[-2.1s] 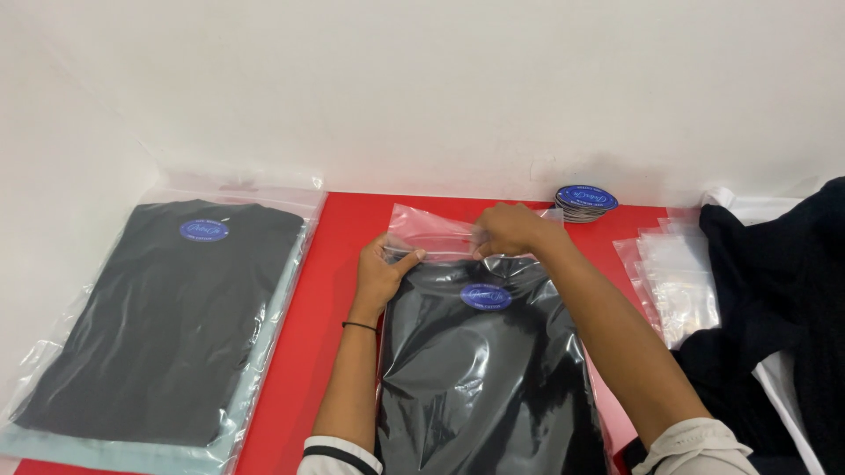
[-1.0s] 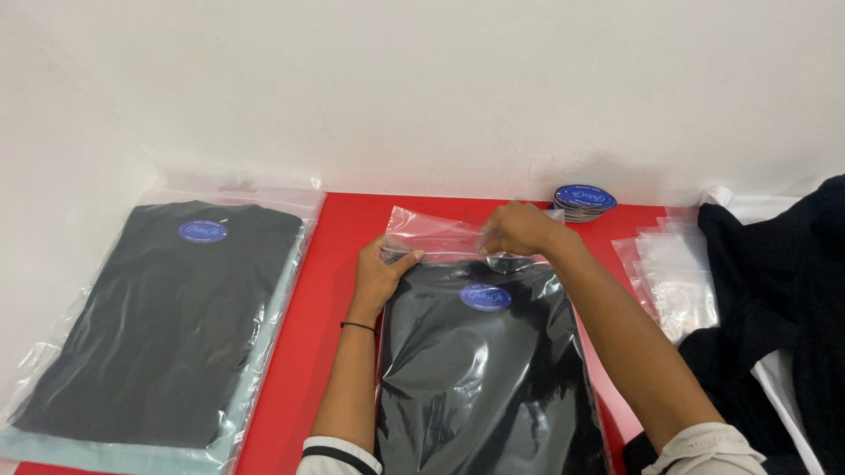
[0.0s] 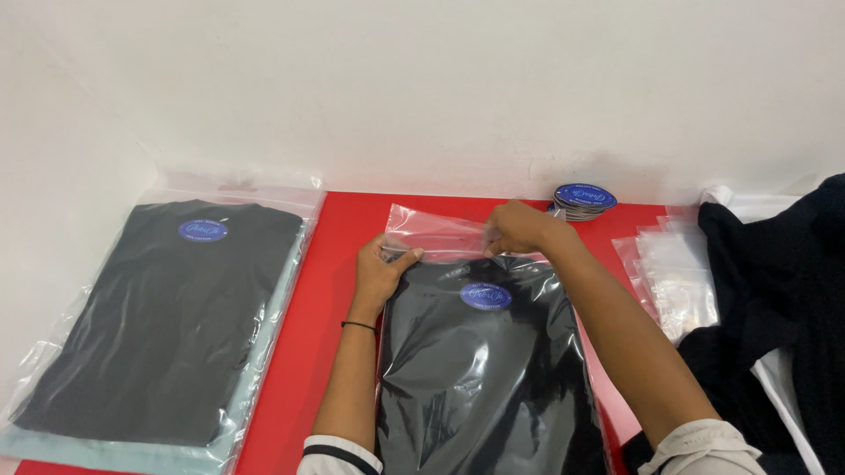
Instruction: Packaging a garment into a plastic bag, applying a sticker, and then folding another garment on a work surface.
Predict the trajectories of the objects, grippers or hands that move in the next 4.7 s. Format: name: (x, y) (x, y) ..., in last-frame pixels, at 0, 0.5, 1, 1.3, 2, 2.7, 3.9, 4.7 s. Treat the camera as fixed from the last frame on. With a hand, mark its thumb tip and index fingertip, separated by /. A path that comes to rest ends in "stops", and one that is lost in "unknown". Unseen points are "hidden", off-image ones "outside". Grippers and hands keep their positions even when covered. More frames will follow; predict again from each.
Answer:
right hand: (486, 258)/(483, 247) (493, 258)/(487, 252) (511, 238)/(508, 223) (514, 224)/(517, 218) (507, 251)/(507, 237) (503, 255)/(501, 248) (498, 256)/(496, 232) (487, 250)/(488, 238)

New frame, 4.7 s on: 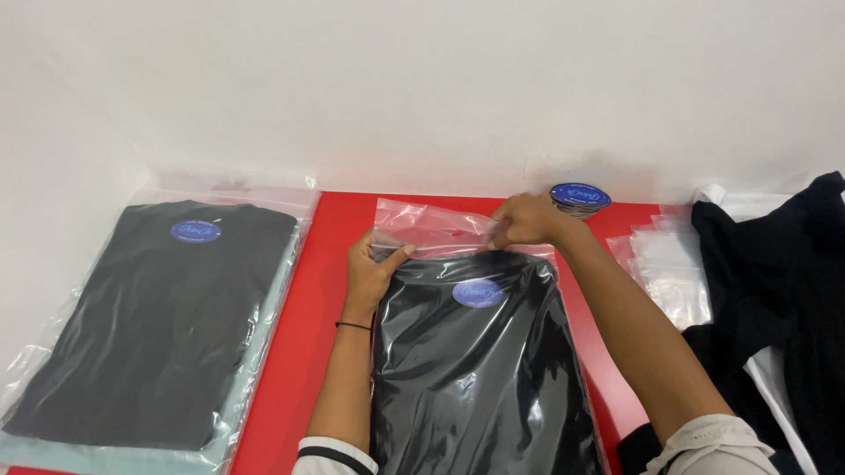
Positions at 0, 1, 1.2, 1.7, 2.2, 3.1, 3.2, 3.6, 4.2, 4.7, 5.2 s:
left hand: (416, 248)/(403, 244) (417, 247)/(404, 244) (415, 248)/(402, 244) (415, 248)/(402, 245) (417, 248)/(403, 246) (419, 250)/(406, 245) (420, 251)/(407, 246) (419, 251)/(407, 246) (420, 250)/(406, 246) (414, 248)/(402, 243) (417, 250)/(392, 210)
right hand: (483, 248)/(484, 237) (495, 248)/(492, 239) (498, 248)/(494, 238) (505, 250)/(502, 244) (516, 253)/(515, 246) (537, 253)/(532, 242) (536, 257)/(532, 245) (547, 253)/(537, 243) (557, 254)/(543, 240) (562, 247)/(544, 229) (482, 300)/(497, 254)

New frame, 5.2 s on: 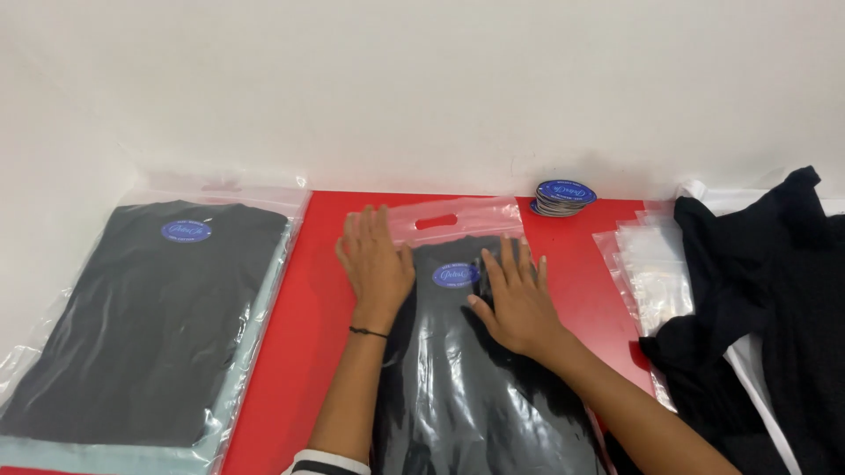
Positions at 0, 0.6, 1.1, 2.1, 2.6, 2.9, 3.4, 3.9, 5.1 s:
left hand: (406, 249)/(381, 209) (446, 272)/(436, 245) (450, 279)/(437, 250) (455, 288)/(448, 263) (489, 236)/(493, 232) (489, 238)/(492, 237) (500, 237)/(498, 231) (500, 241)/(493, 233) (447, 282)/(430, 260)
right hand: (470, 297)/(485, 252) (467, 300)/(476, 261) (503, 237)/(502, 218) (502, 239)/(512, 235) (512, 247)/(511, 245) (517, 247)/(522, 260) (515, 246)/(514, 248) (514, 253)/(517, 255) (515, 248)/(517, 247)

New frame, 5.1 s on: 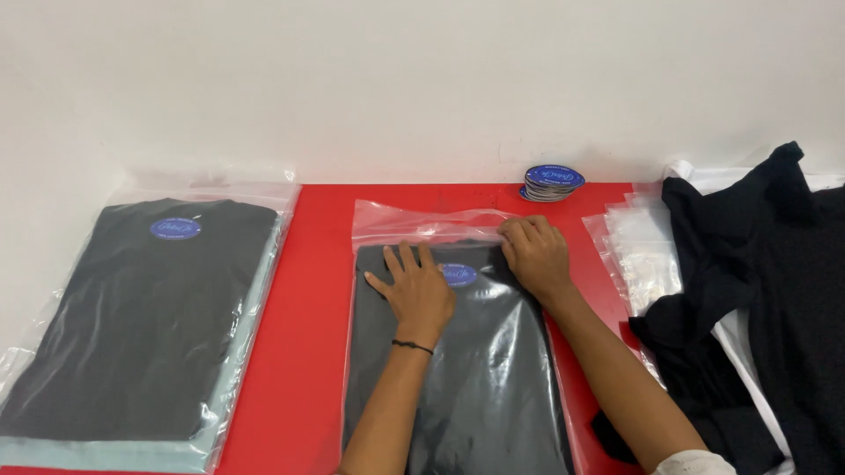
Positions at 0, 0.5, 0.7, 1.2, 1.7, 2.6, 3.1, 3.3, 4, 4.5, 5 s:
left hand: (438, 271)/(420, 250) (438, 270)/(430, 241) (438, 270)/(429, 242) (453, 271)/(436, 244) stops
right hand: (504, 235)/(506, 233) (504, 233)/(499, 224) (495, 236)/(495, 223) (488, 235)/(495, 218) (486, 241)/(500, 217) (478, 230)/(507, 203) (464, 230)/(504, 197) (456, 230)/(500, 195) (489, 238)/(512, 199) (504, 238)/(517, 201) (515, 233)/(520, 200)

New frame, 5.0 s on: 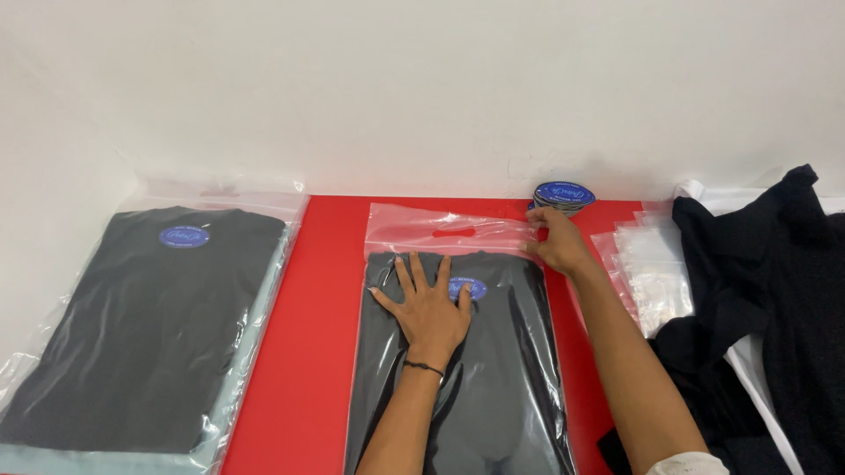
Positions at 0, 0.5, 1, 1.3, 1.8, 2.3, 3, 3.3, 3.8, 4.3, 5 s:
black garment in clear plastic bag: (458, 369) (457, 369) (455, 371) (453, 374) (447, 374) (432, 374) (104, 309) (107, 330) (114, 328) (107, 332) (354, 255)
left hand: (465, 286)/(445, 260) (466, 287)/(443, 261) (444, 281)/(412, 254) (447, 284)/(407, 256) (373, 319)/(346, 315) (376, 347)/(352, 334) (66, 254)/outside (126, 295)/(83, 276) (141, 298)/(106, 284) (147, 293)/(99, 269) (443, 257)/(440, 243)
right hand: (523, 249)/(529, 215) (530, 247)/(532, 214) (503, 257)/(519, 231) (475, 290)/(499, 247) (521, 299)/(552, 286) (521, 344)/(547, 350) (279, 358)/(284, 281) (235, 408)/(212, 343) (234, 409)/(216, 351) (276, 415)/(257, 354) (575, 389)/(579, 349)

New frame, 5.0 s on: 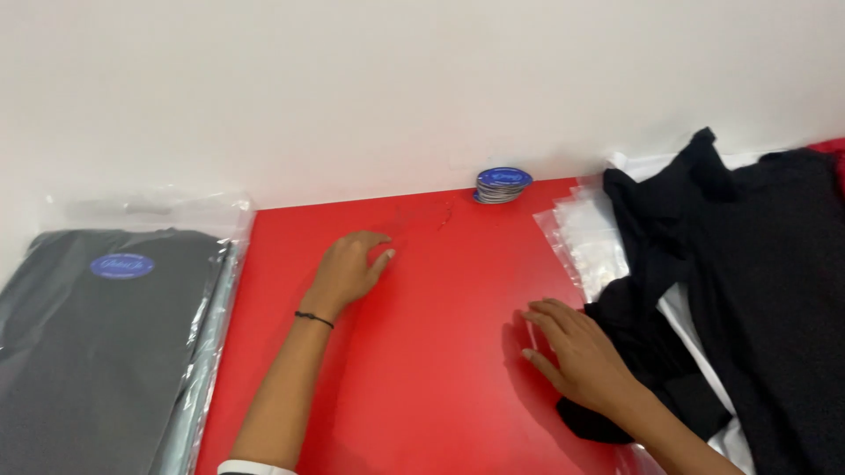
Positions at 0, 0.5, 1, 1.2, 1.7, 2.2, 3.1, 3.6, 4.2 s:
black long-sleeve turtleneck: (763, 297) (763, 297) (844, 316) outside (844, 314) (697, 325) (556, 339) (558, 345) (467, 311)
left hand: (389, 252)/(386, 239) (553, 237)/(553, 227) (687, 286)/(717, 212) (685, 246)/(719, 205) (697, 141)/(752, 107) (492, 171)/(532, 155) (437, 233)/(428, 211) (402, 227)/(394, 223) (192, 227)/(176, 236)
right hand: (526, 351)/(524, 314) (721, 309)/(726, 297) (778, 293)/(770, 295) (788, 298)/(779, 302) (832, 272)/(827, 263) (606, 284)/(593, 286) (631, 305)/(661, 268) (654, 283)/(653, 268) (491, 153)/(491, 139)

